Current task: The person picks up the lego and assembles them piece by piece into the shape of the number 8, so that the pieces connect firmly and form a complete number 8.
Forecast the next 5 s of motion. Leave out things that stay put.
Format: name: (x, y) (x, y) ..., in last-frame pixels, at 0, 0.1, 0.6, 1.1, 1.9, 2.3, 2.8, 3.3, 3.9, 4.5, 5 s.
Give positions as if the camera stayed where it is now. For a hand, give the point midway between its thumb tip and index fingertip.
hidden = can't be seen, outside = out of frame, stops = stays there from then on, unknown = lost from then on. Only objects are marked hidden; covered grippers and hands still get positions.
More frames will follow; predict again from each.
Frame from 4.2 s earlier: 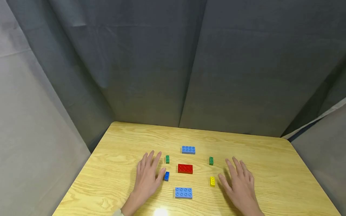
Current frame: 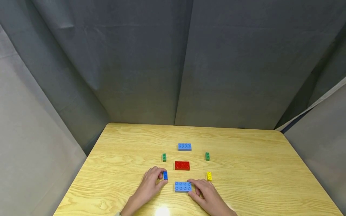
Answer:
small dark blue lego brick: (165, 175) (166, 175) (167, 177) (168, 178) (169, 178) (170, 179) (172, 179) (173, 181) (175, 182) stops
left hand: (173, 175) (173, 175) (174, 176) (175, 177) (177, 177) (178, 178) (179, 178) (181, 180) (182, 181) stops

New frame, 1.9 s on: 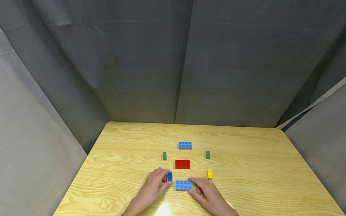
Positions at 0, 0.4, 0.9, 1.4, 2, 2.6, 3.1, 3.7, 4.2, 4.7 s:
small dark blue lego brick: (170, 177) (171, 178) (172, 178) (174, 180) (175, 181) stops
left hand: (177, 176) (178, 177) (180, 177) (181, 179) (182, 180) (183, 180) stops

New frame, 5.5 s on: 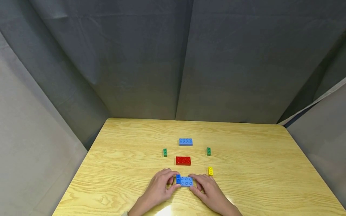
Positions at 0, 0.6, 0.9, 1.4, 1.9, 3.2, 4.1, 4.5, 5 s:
right hand: (193, 179) (193, 179) (193, 179) (193, 179) (195, 178) (208, 170) (212, 171) stops

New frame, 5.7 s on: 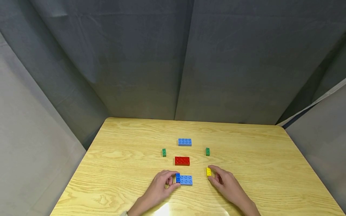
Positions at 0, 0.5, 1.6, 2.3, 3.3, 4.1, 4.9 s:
small yellow lego brick: (209, 172) (208, 172) (204, 174) (202, 175) (198, 177) (195, 177) (192, 178)
right hand: (212, 170) (211, 171) (207, 172) (205, 174) (201, 175) (198, 176) (196, 176)

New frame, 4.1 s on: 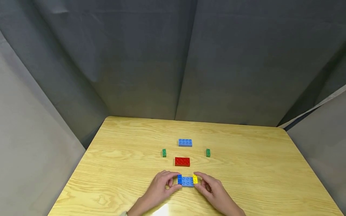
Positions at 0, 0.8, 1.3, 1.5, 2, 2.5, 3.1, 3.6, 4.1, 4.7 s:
left hand: (186, 179) (186, 179) (186, 179) (187, 179) (186, 179) (186, 179) (186, 179) (186, 177) (185, 174) (179, 166)

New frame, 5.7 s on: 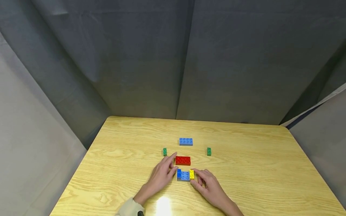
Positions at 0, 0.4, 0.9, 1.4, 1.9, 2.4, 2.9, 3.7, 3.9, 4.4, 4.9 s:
light blue 2x4 lego brick: (185, 176) (185, 176) (186, 176) (185, 175) (186, 172) stops
small yellow lego brick: (192, 174) (191, 174) (192, 173) (191, 173) (192, 169) stops
right hand: (195, 174) (195, 174) (196, 173) (195, 172) (195, 169) (195, 168) stops

